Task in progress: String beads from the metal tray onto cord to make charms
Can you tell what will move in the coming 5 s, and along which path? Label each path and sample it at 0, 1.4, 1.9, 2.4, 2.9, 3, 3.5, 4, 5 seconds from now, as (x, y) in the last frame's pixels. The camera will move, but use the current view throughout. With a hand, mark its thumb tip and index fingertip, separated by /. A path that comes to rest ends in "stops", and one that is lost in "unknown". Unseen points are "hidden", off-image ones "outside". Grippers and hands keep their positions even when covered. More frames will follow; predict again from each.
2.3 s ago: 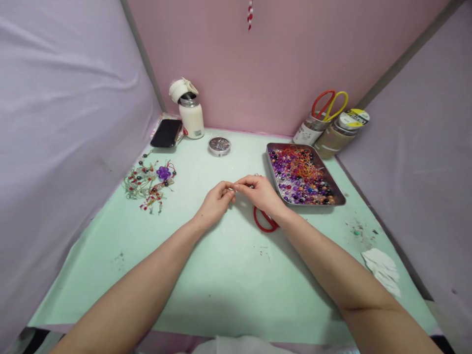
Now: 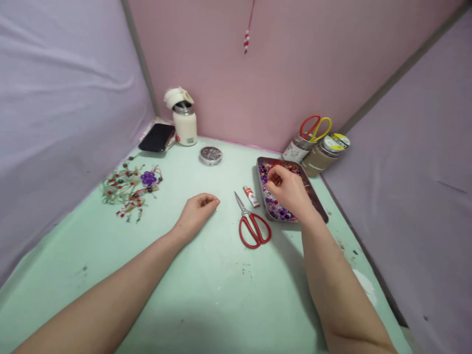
small bead: (268, 184) (218, 200) (218, 200) (217, 201) (219, 201) hidden hidden hidden hidden
right hand: (270, 184)/(266, 182) (221, 200)/(224, 196) (221, 200)/(224, 197) (219, 201)/(222, 198) (223, 199)/(220, 201) (224, 200)/(222, 203) (232, 197)/(231, 202) (251, 192)/(247, 197) (280, 200)/(277, 203)

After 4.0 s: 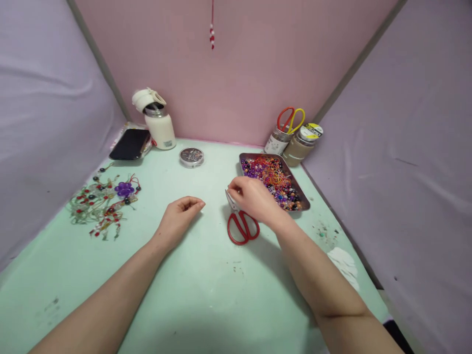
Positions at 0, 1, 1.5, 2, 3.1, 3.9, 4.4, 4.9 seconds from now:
small bead: hidden hidden hidden (227, 187) (204, 203) stops
left hand: (206, 203)/(204, 206) (206, 202)/(203, 206) (205, 202)/(202, 206) (204, 202)/(202, 206) (195, 199)/(195, 201) stops
right hand: (235, 190)/(231, 195) (266, 194)/(263, 197) (264, 195)/(262, 193) (235, 191)/(227, 189) (208, 201)/(212, 197) stops

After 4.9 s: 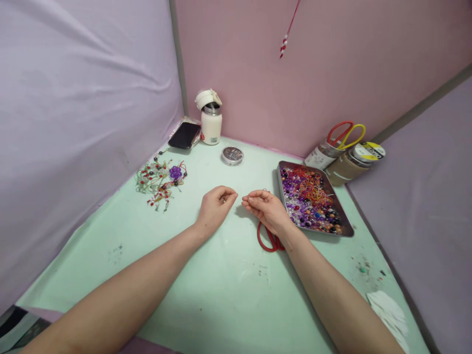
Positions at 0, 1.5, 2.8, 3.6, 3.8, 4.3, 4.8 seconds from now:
left hand: (236, 195)/(236, 198) (244, 198)/(242, 201) stops
right hand: (248, 199)/(251, 196) (250, 196)/(246, 201) (303, 198)/(299, 191) (298, 205)/(291, 207) (296, 206)/(291, 207) (294, 205)/(288, 206) (300, 201)/(294, 201)

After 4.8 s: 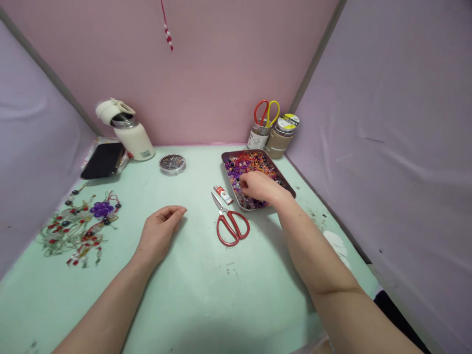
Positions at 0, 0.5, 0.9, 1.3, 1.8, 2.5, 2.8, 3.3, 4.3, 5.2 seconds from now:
small bead: hidden (196, 200) (191, 206) (192, 207) (192, 208) (192, 208) (191, 209) (187, 210) hidden hidden
left hand: (188, 209)/(185, 211) (180, 207)/(181, 210) (177, 208)/(178, 211) (178, 209)/(180, 211) (177, 211)/(180, 213) (177, 211)/(181, 214) (181, 212)/(184, 216) (182, 207)/(189, 212) (190, 210)/(188, 212) (192, 210)/(187, 212)
right hand: (247, 188)/(243, 189) (199, 202)/(198, 201) (191, 206)/(194, 202) (192, 207)/(195, 204) (191, 208)/(195, 204) (191, 208)/(195, 204) (191, 210)/(193, 207) (192, 208)/(188, 210) (218, 183)/(215, 188) (246, 192)/(242, 195)

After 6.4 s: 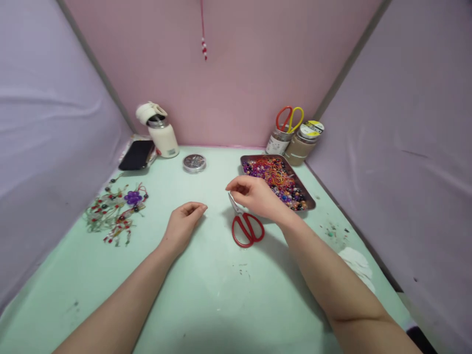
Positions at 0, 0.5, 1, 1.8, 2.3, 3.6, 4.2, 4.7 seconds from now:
small bead: (227, 190) (211, 203) (211, 205) (211, 204) (211, 205) (211, 205) (211, 206) (206, 208)
left hand: (209, 205)/(206, 209) (199, 203)/(199, 206) (198, 204)/(199, 207) (199, 205)/(200, 208) (199, 205)/(200, 208) (198, 205)/(200, 207) (199, 205)/(200, 207) (205, 208)/(207, 211)
right hand: (236, 194)/(228, 193) (213, 203)/(214, 200) (212, 204)/(215, 200) (212, 205)/(215, 200) (212, 204)/(215, 201) (212, 205)/(215, 202) (211, 205)/(215, 201) (208, 208)/(209, 206)

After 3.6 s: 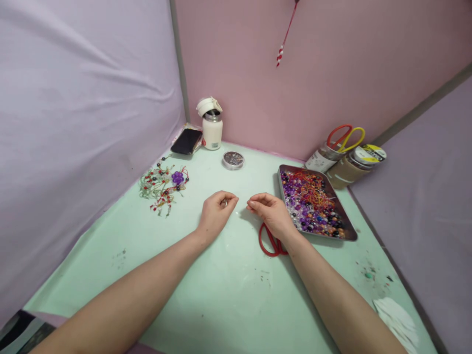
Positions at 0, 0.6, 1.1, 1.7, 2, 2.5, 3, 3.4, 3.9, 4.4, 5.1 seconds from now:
thin clear beading cord: (239, 200) (239, 200) (242, 205) (245, 204) (227, 187) (218, 183) (225, 187) (237, 199) (245, 203) stops
left hand: (237, 199)/(236, 201) (237, 199)/(237, 202) (242, 204)/(242, 207) (245, 202)/(243, 205) (226, 186)/(225, 187) (215, 181)/(215, 181) (224, 185)/(222, 186) (232, 192)/(230, 192) (243, 199)/(244, 201) (245, 203)/(247, 205) (245, 204)/(248, 207)
right hand: (250, 202)/(252, 200) (249, 203)/(252, 200) (246, 204)/(246, 203) (254, 198)/(250, 195) (266, 190)/(261, 188) (252, 196)/(253, 199) (253, 198)/(260, 195) (259, 196)/(258, 196) (261, 201)/(257, 206) (263, 202)/(258, 206) (263, 204)/(258, 207)

